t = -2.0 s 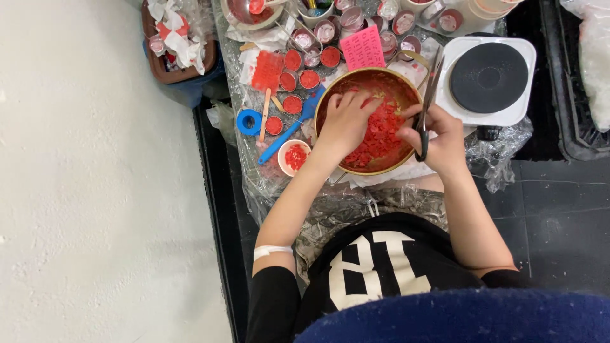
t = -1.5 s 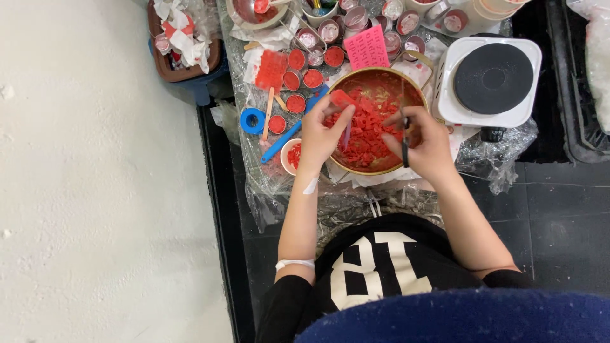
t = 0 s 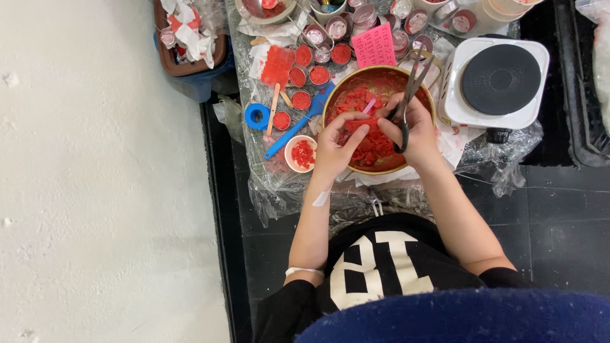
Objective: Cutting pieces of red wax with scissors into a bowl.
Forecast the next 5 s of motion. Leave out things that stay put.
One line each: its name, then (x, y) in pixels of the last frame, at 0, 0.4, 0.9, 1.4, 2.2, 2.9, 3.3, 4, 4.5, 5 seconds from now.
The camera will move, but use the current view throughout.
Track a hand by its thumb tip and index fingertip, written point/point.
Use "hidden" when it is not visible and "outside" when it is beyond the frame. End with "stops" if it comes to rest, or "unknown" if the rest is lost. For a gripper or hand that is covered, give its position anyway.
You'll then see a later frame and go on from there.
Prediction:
black-handled scissors: (405, 103) (381, 131) (363, 141) (364, 137) (364, 138) (392, 156) stops
flat red wax piece: (360, 126) (342, 109) (339, 114) (337, 118) (334, 117) (340, 115) (339, 109) (344, 109) (363, 113) (371, 109)
left hand: (366, 129)/(366, 118) (336, 116)/(331, 111) (334, 118)/(329, 114) (341, 119)/(338, 110) (339, 118)/(337, 110) (347, 119)/(350, 116) (344, 117)/(349, 112) (347, 119)/(348, 126) (357, 121)/(358, 125) (356, 129)/(350, 117)
right hand: (380, 124)/(390, 108) (371, 145)/(363, 130) (357, 160)/(357, 158) (360, 158)/(363, 158) (361, 160)/(370, 161) (393, 179)/(398, 179) (396, 180)/(402, 181) (395, 182)/(403, 181) stops

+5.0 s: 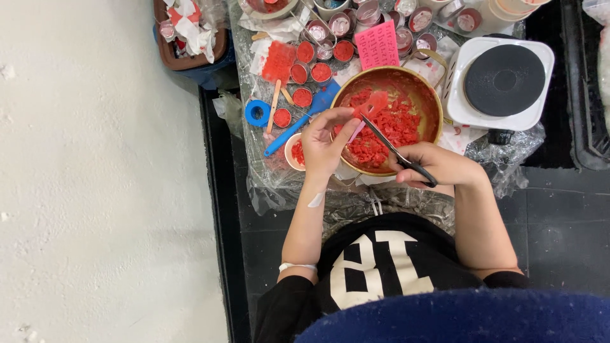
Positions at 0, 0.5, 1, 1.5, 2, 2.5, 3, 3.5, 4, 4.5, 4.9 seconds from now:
black-handled scissors: (395, 152) (394, 151) (396, 150) (397, 151) (400, 154) (398, 155) (401, 141) (401, 137) (421, 109) stops
flat red wax piece: (372, 105) (372, 103) (370, 114) (372, 113) (371, 124) (360, 136) (370, 128) (378, 121) (386, 115) (383, 121) (386, 129)
left hand: (356, 125)/(351, 113) (360, 120)/(352, 103) (363, 121)/(358, 103) (361, 116)/(360, 100) (359, 123)/(362, 109) (353, 126)/(361, 111) (310, 161)/(306, 152) (366, 118)/(369, 104) (374, 130)/(376, 118) (377, 132)/(378, 122) (382, 136)/(383, 128)
right hand: (396, 180)/(408, 177) (390, 178)/(400, 174) (393, 177)/(403, 173) (399, 178)/(404, 175) (401, 179)/(411, 177) (398, 180)/(409, 177) (400, 165)/(405, 166) (399, 161)/(402, 163) (399, 124)/(397, 116) (393, 126)/(392, 121) (398, 130)/(394, 129)

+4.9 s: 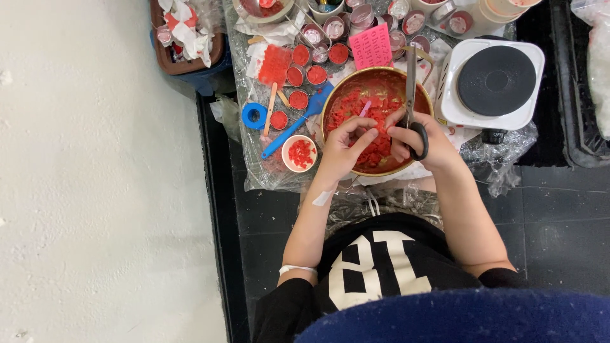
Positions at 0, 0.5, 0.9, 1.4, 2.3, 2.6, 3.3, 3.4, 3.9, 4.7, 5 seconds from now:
black-handled scissors: (411, 110) (396, 154) (391, 161) (390, 159) (391, 161) (395, 159) (398, 161) (400, 161) stops
flat red wax piece: (380, 129) (361, 112) (362, 111) (361, 114) (367, 113) (368, 114) (359, 115) (360, 114) (364, 114) (379, 116) hidden
left hand: (376, 135)/(377, 127) (354, 117)/(357, 111) (355, 116)/(359, 108) (359, 118)/(361, 113) (363, 122)/(365, 114) (365, 124)/(368, 112) (365, 120)/(364, 112) (364, 119)/(365, 110) (365, 124)/(368, 117) (369, 126)/(374, 117) (370, 126)/(366, 101)
right hand: (391, 129)/(388, 128) (387, 175)/(389, 176) (383, 186)/(390, 183) (380, 182)/(393, 183) (384, 185)/(392, 184) (386, 182)/(401, 183) (393, 187)/(402, 186) (396, 187)/(403, 186) (400, 192)/(408, 189) stops

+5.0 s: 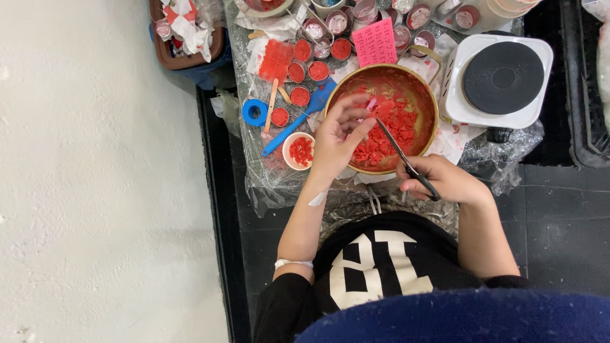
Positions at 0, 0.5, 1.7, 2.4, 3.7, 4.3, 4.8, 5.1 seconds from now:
black-handled scissors: (405, 161) (406, 162) (403, 160) (407, 156) (419, 117) (420, 113) (423, 113) (425, 108)
left hand: (371, 124)/(368, 98) (372, 122)/(375, 112) (363, 126)/(359, 105) (319, 141)/(319, 133) (365, 133)/(375, 120) (387, 132)/(381, 114) (359, 123)/(362, 113) (368, 136)/(368, 125)
right hand: (402, 186)/(410, 183) (400, 186)/(410, 184) (394, 184)/(407, 181) (395, 180)/(411, 179) (399, 126)/(416, 119) (396, 130)/(413, 124) (378, 143)/(400, 130) (382, 135)/(403, 123)

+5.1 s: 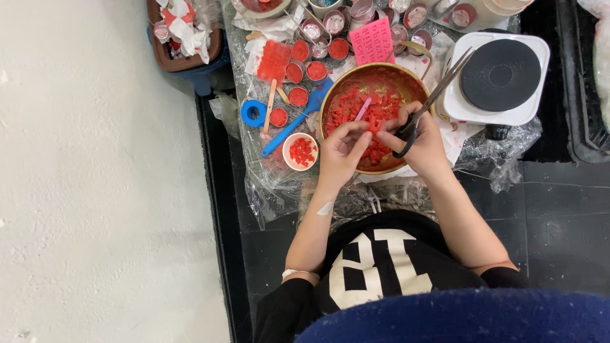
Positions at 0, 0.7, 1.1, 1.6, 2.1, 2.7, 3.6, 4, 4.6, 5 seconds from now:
black-handled scissors: (425, 108) (377, 158) (379, 157) (381, 157) (391, 156) (392, 163) (393, 165) stops
small red wax piece: (374, 131) (360, 121) (361, 117) (363, 117) (359, 115) (363, 114) (358, 125) (355, 132) stops
left hand: (368, 136)/(368, 124) (354, 127)/(354, 126) (359, 129)/(359, 130) (365, 131)/(364, 131) (358, 124)/(362, 117) (356, 125)/(358, 113) (356, 131)/(357, 123) (355, 135)/(353, 131) stops
right hand: (382, 135)/(403, 122) (371, 189)/(373, 173) (374, 188)/(376, 176) (374, 186)/(378, 177) (388, 184)/(389, 179) (387, 189)/(396, 186) (387, 192)/(396, 185) (387, 196)/(395, 185) (390, 198)/(400, 191) (391, 198)/(396, 188)

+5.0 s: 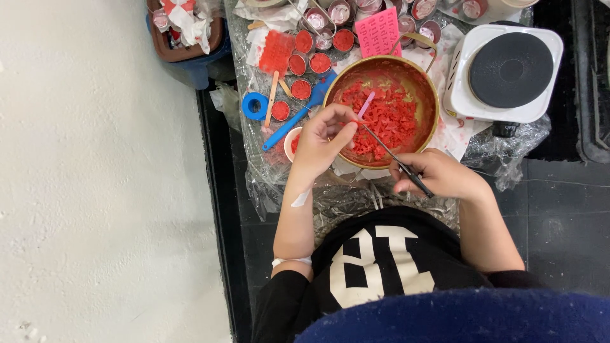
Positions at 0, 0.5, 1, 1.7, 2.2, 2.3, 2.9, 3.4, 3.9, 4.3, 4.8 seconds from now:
black-handled scissors: (396, 160) (395, 159) (397, 160) (398, 162) (399, 161) (398, 160) (401, 161) (400, 153) (389, 100) (389, 94) (383, 90)
small red wax piece: (356, 123) (356, 118) (363, 118) (366, 119) (364, 118) (363, 116) (369, 123) hidden hidden hidden hidden
left hand: (354, 126)/(354, 119) (355, 124)/(355, 115) (356, 121)/(365, 112) (361, 122)/(368, 116) (361, 124)/(361, 116) (359, 122)/(361, 114) (363, 128)/(367, 116) (354, 120)/(361, 105) (348, 125)/(348, 118) (353, 127)/(353, 121) (355, 121)/(354, 117)
right hand: (394, 191)/(399, 181) (393, 191)/(397, 180) (392, 188)/(400, 181) (396, 192)/(407, 186) (395, 191)/(402, 182) (395, 192)/(403, 184) (398, 190)/(407, 183) (397, 181)/(400, 178) (404, 129)/(403, 81) (411, 112)/(399, 84) (372, 110)/(384, 102)

